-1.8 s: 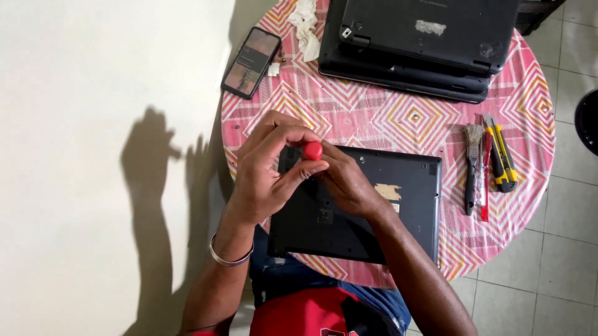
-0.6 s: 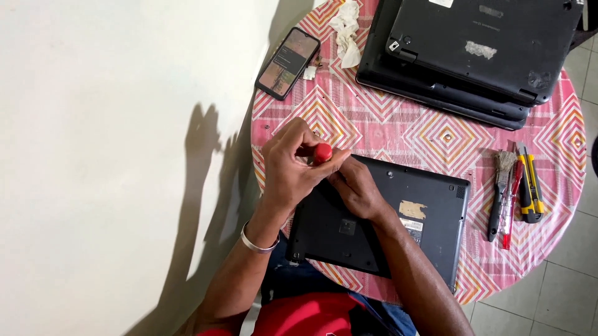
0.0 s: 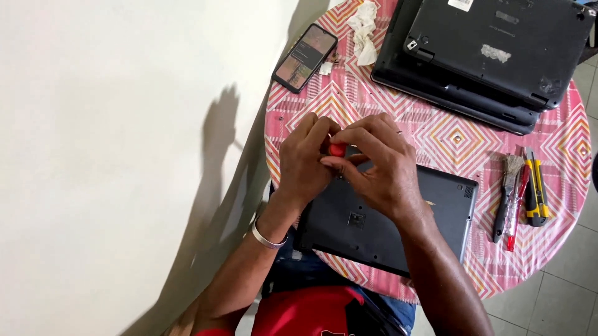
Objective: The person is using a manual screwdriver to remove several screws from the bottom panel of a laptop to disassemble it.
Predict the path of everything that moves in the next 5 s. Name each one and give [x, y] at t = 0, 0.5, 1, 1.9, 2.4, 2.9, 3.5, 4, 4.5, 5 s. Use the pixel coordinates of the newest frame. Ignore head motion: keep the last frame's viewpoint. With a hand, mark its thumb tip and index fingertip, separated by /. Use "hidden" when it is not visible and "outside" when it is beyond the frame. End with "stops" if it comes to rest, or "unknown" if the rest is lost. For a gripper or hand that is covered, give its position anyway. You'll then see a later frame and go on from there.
red and yellow screwdriver: [335, 150] [326, 153] [355, 155] [410, 180] [406, 183] [415, 177] [419, 170] [427, 166] [369, 195] [331, 222]
black laptop with torn tan sticker: [385, 216] [385, 216] [385, 216] [385, 216] [385, 216] [385, 216] [395, 207] [397, 199] stops
left hand: [346, 144]/[335, 139] [334, 154]/[324, 147] [329, 176]/[322, 145] [315, 188]/[317, 169] [316, 185]/[323, 172] [316, 179]/[326, 166] [319, 159]/[331, 148] [326, 161]/[339, 147] [341, 215]/[350, 201] [325, 227]/[331, 221]
right hand: [324, 156]/[332, 140] [326, 147]/[316, 146] [367, 151]/[377, 141] [434, 152]/[424, 143] [431, 155]/[418, 147] [444, 153]/[430, 144] [455, 147]/[440, 139] [463, 144]/[449, 134] [394, 178]/[379, 167] [337, 220]/[323, 214]

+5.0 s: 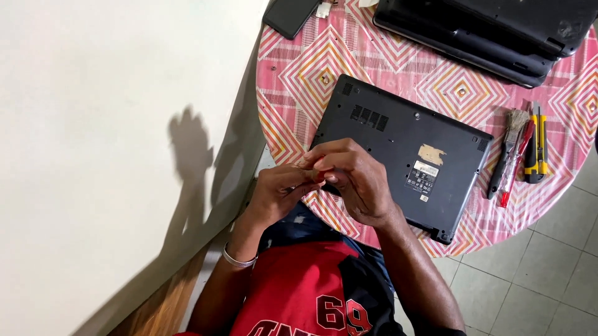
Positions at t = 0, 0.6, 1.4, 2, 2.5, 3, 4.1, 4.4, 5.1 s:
red and yellow screwdriver: [322, 175] [319, 184] [308, 195] [317, 194] [321, 186] [322, 190] [325, 183] [330, 179] [325, 185]
left hand: [318, 183]/[324, 176] [314, 185]/[317, 181] [320, 195]/[306, 186] [326, 202]/[309, 188] [330, 192]/[312, 181] [330, 188]/[323, 182] [333, 187]/[320, 181] [332, 189]/[316, 176] [330, 191]/[320, 187]
right hand: [327, 171]/[313, 165] [316, 193]/[309, 181] [307, 212]/[295, 199] [307, 213]/[306, 198] [315, 198]/[308, 187] [323, 193]/[302, 187] [326, 194]/[314, 177] [324, 203]/[315, 166] [326, 209]/[314, 187]

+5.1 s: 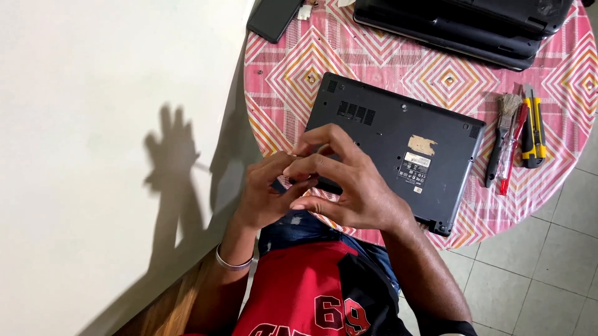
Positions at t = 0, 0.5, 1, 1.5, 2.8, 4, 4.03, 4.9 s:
red and yellow screwdriver: [304, 175] [309, 168] [305, 169] [302, 171] [304, 170] [302, 171] [303, 169] [366, 169]
left hand: [311, 182]/[303, 179] [317, 175]/[302, 171] [315, 180]/[313, 164] [315, 180]/[307, 174] [314, 179]/[307, 171] [311, 180]/[315, 164] [313, 179]/[314, 165] [304, 183]/[299, 166]
right hand: [298, 196]/[289, 176] [301, 177]/[295, 159] [307, 176]/[295, 151] [294, 182]/[292, 172] [295, 179]/[287, 164] [293, 182]/[285, 165] [297, 177]/[287, 162] [375, 141]/[365, 122]

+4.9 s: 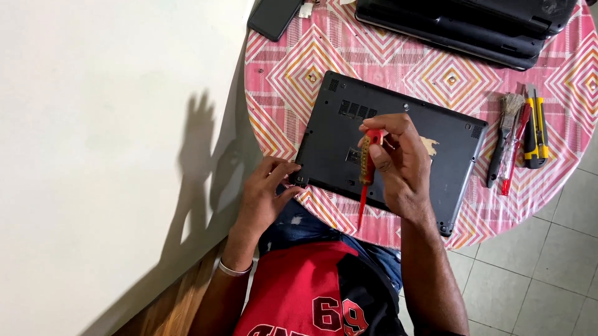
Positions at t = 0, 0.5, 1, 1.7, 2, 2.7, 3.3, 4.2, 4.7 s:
red and yellow screwdriver: [367, 170] [354, 171] [369, 177] [478, 215] [478, 220] [482, 232] [505, 229] [528, 259] [525, 250]
black laptop with torn tan sticker: [389, 148] [389, 148] [389, 148] [400, 151] [405, 153] [393, 154] [391, 146] stops
left hand: [304, 184]/[299, 166] [306, 186]/[299, 169] [299, 184]/[293, 159] [311, 189]/[300, 163] [305, 191]/[290, 158] [295, 183]/[282, 154] [295, 182]/[279, 151] [440, 232]/[449, 205] [436, 230]/[452, 205]
right hand: [376, 141]/[367, 123] [334, 163]/[334, 147] [364, 147]/[358, 139] [468, 182]/[480, 172] [461, 197]/[475, 181] [472, 205]/[466, 189] [520, 211]/[522, 189] [532, 267]/[536, 243] [524, 256]/[518, 233]

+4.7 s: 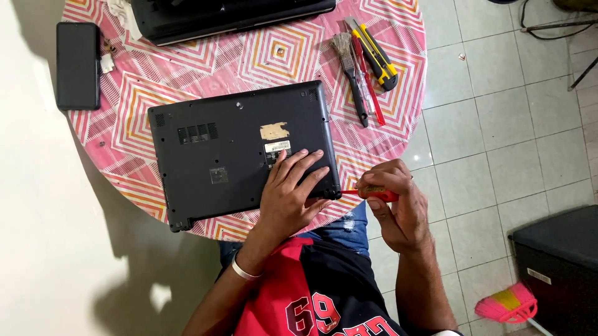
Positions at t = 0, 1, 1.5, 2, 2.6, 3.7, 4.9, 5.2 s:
red and yellow screwdriver: [372, 192] [348, 204] [389, 215] [422, 224] [369, 192] [367, 179] [357, 167] [368, 177]
left hand: [331, 198]/[328, 169] [338, 200]/[337, 188] unknown
right hand: [372, 198]/[361, 180] [371, 220]/[367, 204] [382, 220]/[376, 212] [419, 237]/[405, 212] [370, 199]/[370, 191] [377, 183]/[369, 171] [389, 180]/[384, 157] [384, 182]/[380, 159]

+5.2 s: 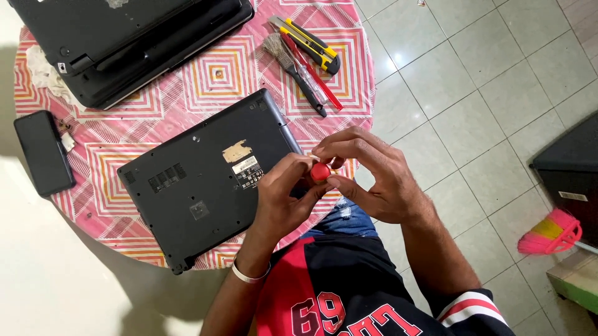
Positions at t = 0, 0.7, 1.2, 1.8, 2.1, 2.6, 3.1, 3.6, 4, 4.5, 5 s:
red and yellow screwdriver: [320, 173] [321, 177] [328, 187] [320, 175] [358, 162] [340, 168] [320, 183] [316, 189] [309, 190] [314, 191] [314, 194]
left hand: [333, 184]/[323, 169] [335, 188]/[328, 172] [334, 193]/[328, 184] [333, 187]/[321, 172] [312, 202]/[319, 172] [315, 197]/[315, 172] [315, 197]/[313, 172] [314, 196]/[311, 173] [310, 198]/[314, 184] [308, 190]/[309, 181] [316, 196]/[319, 188]
right hand: [328, 176]/[316, 156] [318, 185]/[318, 175] [321, 197]/[319, 190] [311, 195]/[304, 167] [365, 170]/[358, 144] [345, 172]/[335, 145] [324, 187]/[312, 170] [321, 193]/[308, 181] [328, 198]/[301, 198] [320, 199]/[294, 197] [313, 204]/[302, 204]

